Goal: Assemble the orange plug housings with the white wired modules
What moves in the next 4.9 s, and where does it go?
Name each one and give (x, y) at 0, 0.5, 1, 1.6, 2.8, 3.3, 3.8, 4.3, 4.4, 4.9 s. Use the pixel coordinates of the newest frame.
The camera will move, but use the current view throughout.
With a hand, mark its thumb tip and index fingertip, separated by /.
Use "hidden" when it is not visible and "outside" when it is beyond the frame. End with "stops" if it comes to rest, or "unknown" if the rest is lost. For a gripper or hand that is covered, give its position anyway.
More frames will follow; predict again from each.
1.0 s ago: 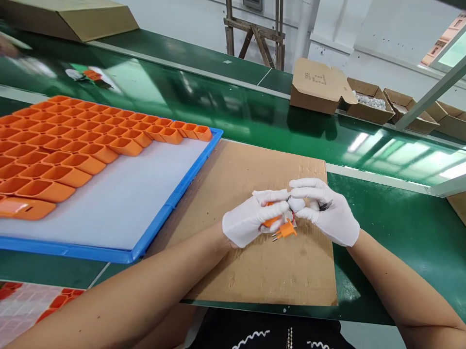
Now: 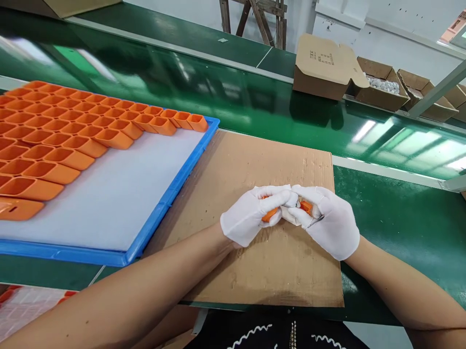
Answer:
orange plug housing: (269, 210) (275, 201) (282, 207) (290, 202) (292, 218) (295, 219) (300, 220) (295, 210) (295, 211) (301, 212)
white wired module with orange plug cap: (300, 204) (318, 182) (324, 209) (323, 206) (310, 222) (309, 223) (309, 223) (311, 211) stops
metal tweezers: (316, 221) hidden hidden (344, 222) (330, 254) (324, 257) (309, 258) (321, 256) (317, 256) hidden
white wiping cloth: (285, 202) (289, 210) (276, 193) stops
left hand: (295, 192)/(285, 211) (287, 206)/(290, 180) (293, 215)/(293, 193) (298, 214)/(299, 194) (303, 227)/(304, 214) (303, 232)/(308, 214) (312, 232)/(313, 217) (302, 218)/(304, 198) (301, 219)/(303, 198) (306, 222)/(308, 200)
right hand: (291, 203)/(285, 194) (316, 192)/(313, 175) (326, 214)/(321, 208) (324, 211)/(322, 197) (312, 222)/(308, 217) (313, 219)/(308, 220) (322, 228)/(305, 209) (312, 223)/(303, 205) (310, 225)/(300, 209) (307, 216)/(305, 217)

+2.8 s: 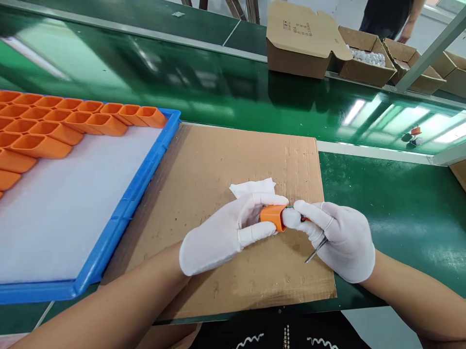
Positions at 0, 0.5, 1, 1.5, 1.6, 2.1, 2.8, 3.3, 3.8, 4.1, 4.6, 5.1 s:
orange plug housing: (272, 217) (275, 218) (280, 218) (273, 208) (274, 209) (280, 209) (277, 217) (273, 208) (270, 198) (271, 197) (273, 202) (273, 202)
white wired module with orange plug cap: (293, 218) (292, 219) (291, 220) (292, 207) (292, 208) (294, 206) (289, 210) (286, 200) (280, 193) (280, 192) (283, 196) (284, 196)
metal tweezers: (316, 251) (310, 255) (294, 258) (305, 257) (301, 257) hidden hidden (379, 234) (305, 206) (295, 197) (289, 203) (287, 205)
left hand: (283, 226)/(287, 210) (284, 231)/(291, 210) (294, 231)/(296, 213) (281, 217)/(284, 193) (280, 218)/(282, 193) (286, 221)/(289, 194) (289, 232)/(293, 207) (286, 221)/(281, 197) (281, 210)/(276, 188) (279, 208)/(277, 186) (272, 207)/(283, 193) (272, 207)/(283, 193)
right hand: (294, 218)/(292, 212) (295, 216)/(292, 215) (306, 224)/(288, 204) (293, 221)/(282, 201) (291, 222)/(280, 206) (288, 213)/(287, 213) (285, 220)/(282, 224) (361, 238)/(327, 217) (313, 212)/(286, 198) (323, 208)/(294, 188) (325, 210)/(301, 205) (320, 207)/(301, 208)

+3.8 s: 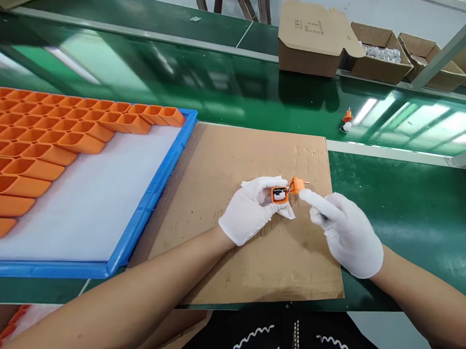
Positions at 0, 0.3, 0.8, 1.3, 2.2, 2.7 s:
metal tweezers: (315, 204) (304, 195) (297, 200) (296, 202) (288, 206) (292, 205)
left hand: (290, 207)/(285, 186) (288, 205)/(286, 184) (281, 204)/(292, 190) (281, 204)/(292, 191) (284, 207)/(290, 193) (284, 206)/(291, 194)
right hand: (322, 210)/(296, 196) (331, 207)/(303, 186) (333, 209)/(309, 203) (329, 206)/(309, 206) (307, 208)/(300, 211) (312, 208)/(305, 210)

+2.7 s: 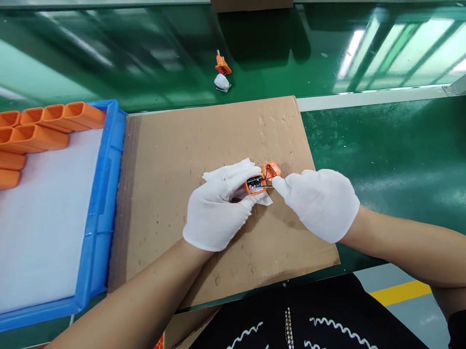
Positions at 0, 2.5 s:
orange plug housing: (255, 184) (207, 150)
white wired module with orange plug cap: (265, 177) (209, 131)
metal tweezers: (268, 187) (247, 252)
left hand: (260, 191)/(263, 175) (215, 149)/(216, 135)
right hand: (290, 185)/(286, 188) (275, 243)/(263, 237)

